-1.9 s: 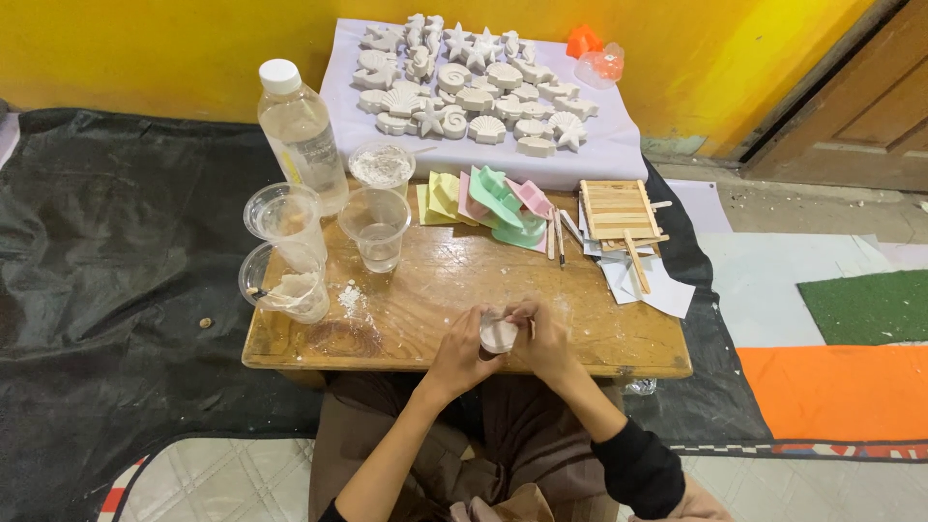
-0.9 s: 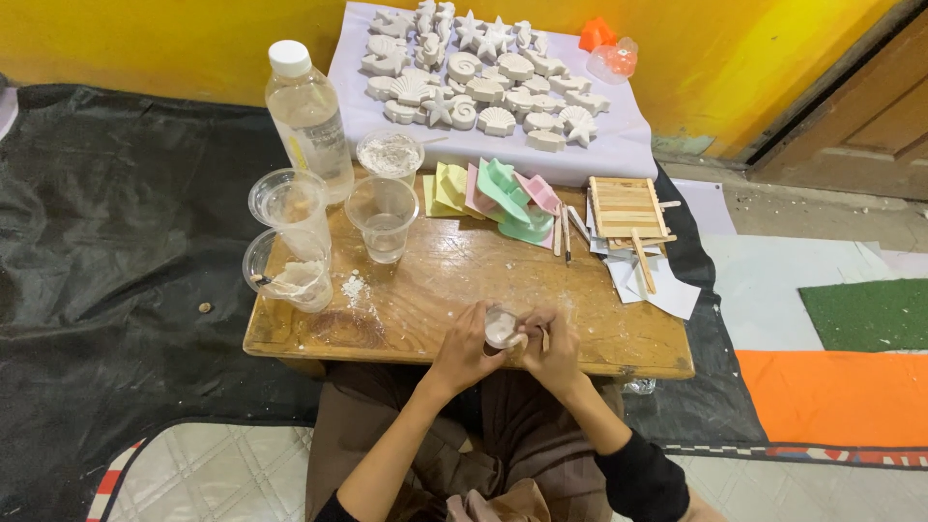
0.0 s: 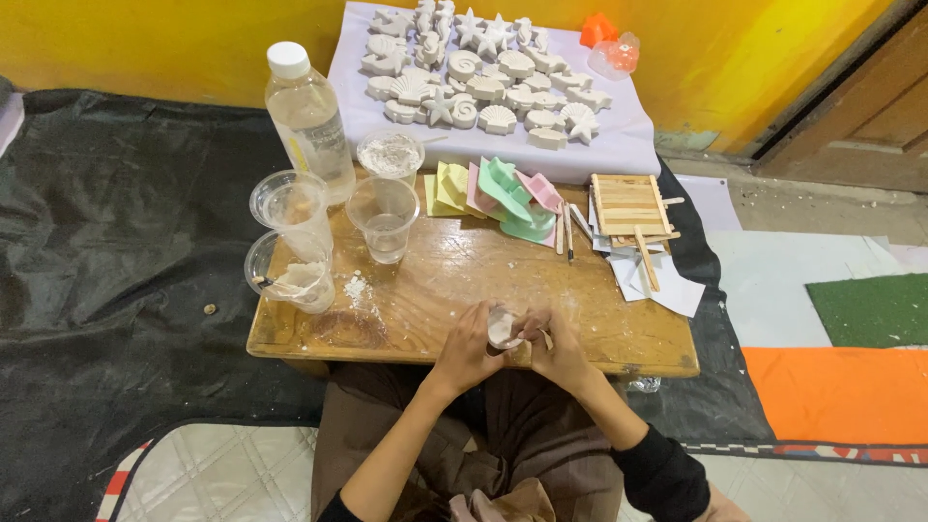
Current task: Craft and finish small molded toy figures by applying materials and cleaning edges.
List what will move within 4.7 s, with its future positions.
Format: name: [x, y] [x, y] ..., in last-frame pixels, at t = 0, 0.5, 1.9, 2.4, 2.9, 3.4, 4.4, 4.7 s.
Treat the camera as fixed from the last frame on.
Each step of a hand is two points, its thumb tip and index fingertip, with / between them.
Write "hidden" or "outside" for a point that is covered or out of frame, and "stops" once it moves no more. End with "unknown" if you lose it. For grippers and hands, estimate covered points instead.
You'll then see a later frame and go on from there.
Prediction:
wooden stirring stick: [528, 331] [519, 311] [516, 317] [518, 320] [517, 320] [515, 327] [536, 321] [531, 331]
right hand: [523, 323]/[521, 330] [526, 301]/[522, 309] [515, 310]/[522, 315] [519, 325]/[523, 323] [526, 318]/[528, 327] [509, 323]/[512, 327] [532, 313]/[530, 323] [526, 321]/[525, 329]

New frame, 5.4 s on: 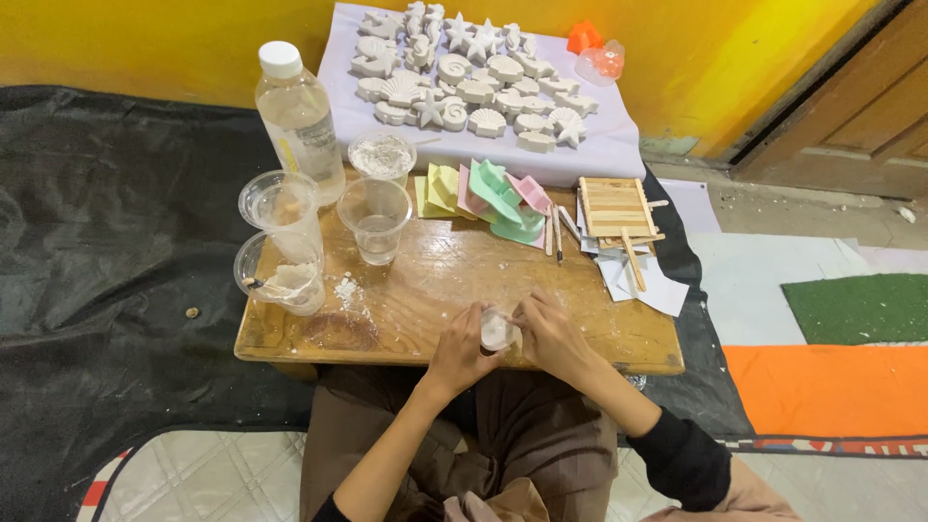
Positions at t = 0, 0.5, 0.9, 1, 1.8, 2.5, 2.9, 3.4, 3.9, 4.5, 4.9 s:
wooden stirring stick: [509, 319] [509, 318] [534, 306] [522, 318] [526, 325] stops
clear plastic cup of white powder: [383, 161] [383, 161] [383, 161] [383, 161] [383, 161] [423, 150] [513, 208] [511, 246] [516, 254] [514, 259] [514, 266]
small clear plastic spoon: [422, 144] [422, 144] [422, 144] [422, 144] hidden hidden [563, 189] [556, 242] [561, 253] [562, 257] [563, 261]
left hand: [513, 354]/[492, 311] [505, 351]/[492, 310] [502, 354]/[490, 310] [503, 352]/[488, 308] [489, 342]/[442, 282] [446, 288]/[419, 243] [495, 275]/[467, 216] [529, 273]/[496, 214] [539, 286]/[498, 224] [532, 292]/[509, 233] [527, 302]/[509, 237]
right hand: [516, 312]/[518, 323] [497, 311]/[509, 317] [540, 298]/[541, 307] [530, 311]/[529, 314] [419, 190]/[430, 134] [413, 168]/[428, 121] [499, 234]/[519, 167] [515, 288]/[533, 208] [565, 254]/[555, 256] [584, 250]/[573, 261] [585, 254]/[573, 265]

